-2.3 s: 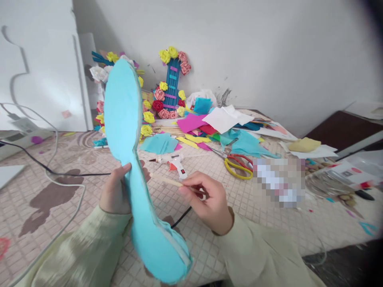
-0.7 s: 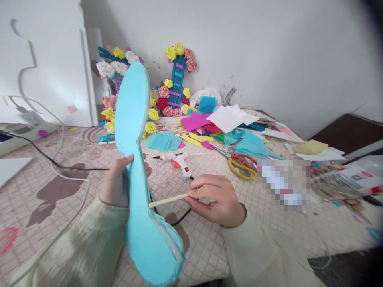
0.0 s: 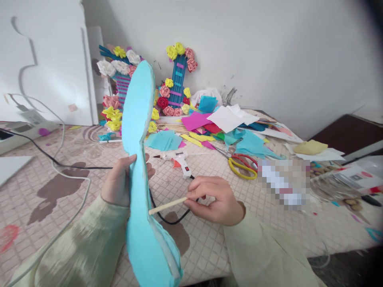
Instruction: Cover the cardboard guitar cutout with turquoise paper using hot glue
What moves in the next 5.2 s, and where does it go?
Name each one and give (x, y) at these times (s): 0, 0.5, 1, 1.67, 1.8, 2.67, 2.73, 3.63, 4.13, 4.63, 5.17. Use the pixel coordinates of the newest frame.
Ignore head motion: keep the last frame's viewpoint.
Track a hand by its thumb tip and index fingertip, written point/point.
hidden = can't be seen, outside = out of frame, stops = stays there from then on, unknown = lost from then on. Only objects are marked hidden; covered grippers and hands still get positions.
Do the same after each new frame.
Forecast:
turquoise paper-covered cardboard guitar cutout: (139, 169) (139, 169) (137, 170) (138, 171) (139, 171) (152, 175) (153, 177) (153, 171) (166, 175) (169, 179) (171, 183)
thin wooden stick: (174, 203) (171, 213) (172, 205) (170, 210) (177, 190) (181, 179) (182, 177) (198, 158) (225, 175) stops
left hand: (141, 157)/(142, 158) (141, 159)/(140, 159) (139, 158)/(138, 157) (141, 160)/(141, 160) (142, 161)/(142, 162) (155, 167)/(157, 171) (156, 167)/(157, 176) (154, 168)/(154, 169) (174, 177)/(162, 174) (177, 181)/(168, 175) (180, 182)/(175, 178)
right hand: (187, 203)/(190, 205) (186, 209)/(189, 211) (186, 203)/(189, 204) (185, 206)/(187, 206) (190, 195)/(190, 193) (192, 186)/(192, 186) (192, 185)/(192, 185) (205, 165)/(207, 167) (180, 187)/(181, 188) (185, 181)/(188, 183) (185, 182)/(186, 186)

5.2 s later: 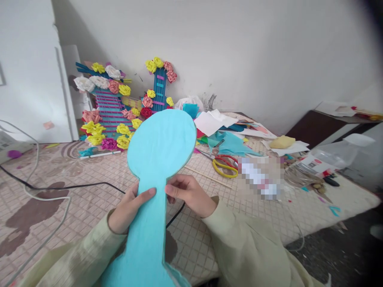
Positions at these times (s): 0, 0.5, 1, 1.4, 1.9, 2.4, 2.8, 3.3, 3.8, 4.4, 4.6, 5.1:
turquoise paper-covered cardboard guitar cutout: (152, 191) (151, 190) (124, 182) (116, 180) (100, 164) (89, 163) (107, 176) (113, 181) (115, 181) (113, 179) (111, 178) (108, 176)
white hot glue gun: hidden hidden (162, 167) (161, 158) (188, 148) (186, 173) (184, 198) (182, 201) stops
left hand: (160, 189)/(158, 186) (156, 187)/(153, 186) (123, 171)/(125, 176) (114, 167)/(120, 168) (108, 160)/(101, 155) (97, 159)/(91, 154) (118, 166)/(114, 163) (123, 167)/(121, 163) (124, 167)/(123, 162) (124, 170)/(120, 165) (122, 169)/(118, 164) (118, 167)/(116, 163)
right hand: (164, 189)/(167, 192) (162, 199)/(166, 196) (169, 170)/(173, 173) (170, 168)/(175, 172) (187, 166)/(191, 168) unknown

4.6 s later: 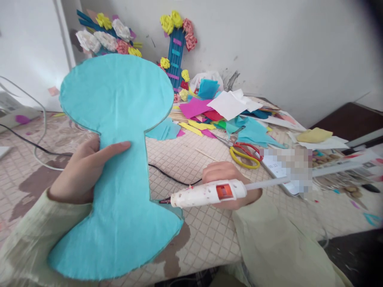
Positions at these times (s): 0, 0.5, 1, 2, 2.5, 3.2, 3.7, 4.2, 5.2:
turquoise paper-covered cardboard guitar cutout: (123, 153) (119, 151) (117, 149) (110, 146) (107, 145) (103, 143) (72, 128) (81, 130) (66, 119)
thin wooden stick: (211, 158) (211, 158) (211, 158) (211, 158) (211, 158) (211, 158) (211, 158) (211, 158) (180, 167)
white hot glue gun: (207, 194) (209, 193) (212, 191) (217, 190) (219, 191) (222, 191) (208, 135) (196, 136) (168, 138)
left hand: (135, 144)/(130, 139) (131, 141)/(127, 137) (128, 141)/(124, 136) (121, 139)/(115, 134) (119, 139)/(116, 131) (112, 135)/(108, 129) (77, 122)/(72, 123) (89, 130)/(84, 124) (88, 129)/(77, 123)
right hand: (209, 202)/(217, 197) (210, 200)/(223, 194) (213, 198)/(224, 193) (216, 197)/(227, 194) (218, 199)/(227, 195) (223, 198)/(235, 195) (203, 148)/(207, 153) unknown

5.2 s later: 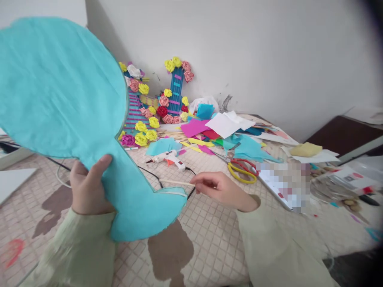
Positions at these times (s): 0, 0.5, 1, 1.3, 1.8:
turquoise paper-covered cardboard guitar cutout: (99, 150) (105, 149) (107, 148) (104, 146) (102, 149)
thin wooden stick: (183, 183) (189, 190) (185, 191) (184, 192) (184, 188)
left hand: (113, 156)/(104, 152) (117, 160)/(107, 156) (120, 159)/(111, 157) (118, 158)/(109, 159) (117, 161)/(111, 160)
right hand: (196, 185)/(189, 185) (200, 189)/(191, 191) (201, 191)/(192, 192) (201, 193)/(190, 194) (202, 189)/(193, 190)

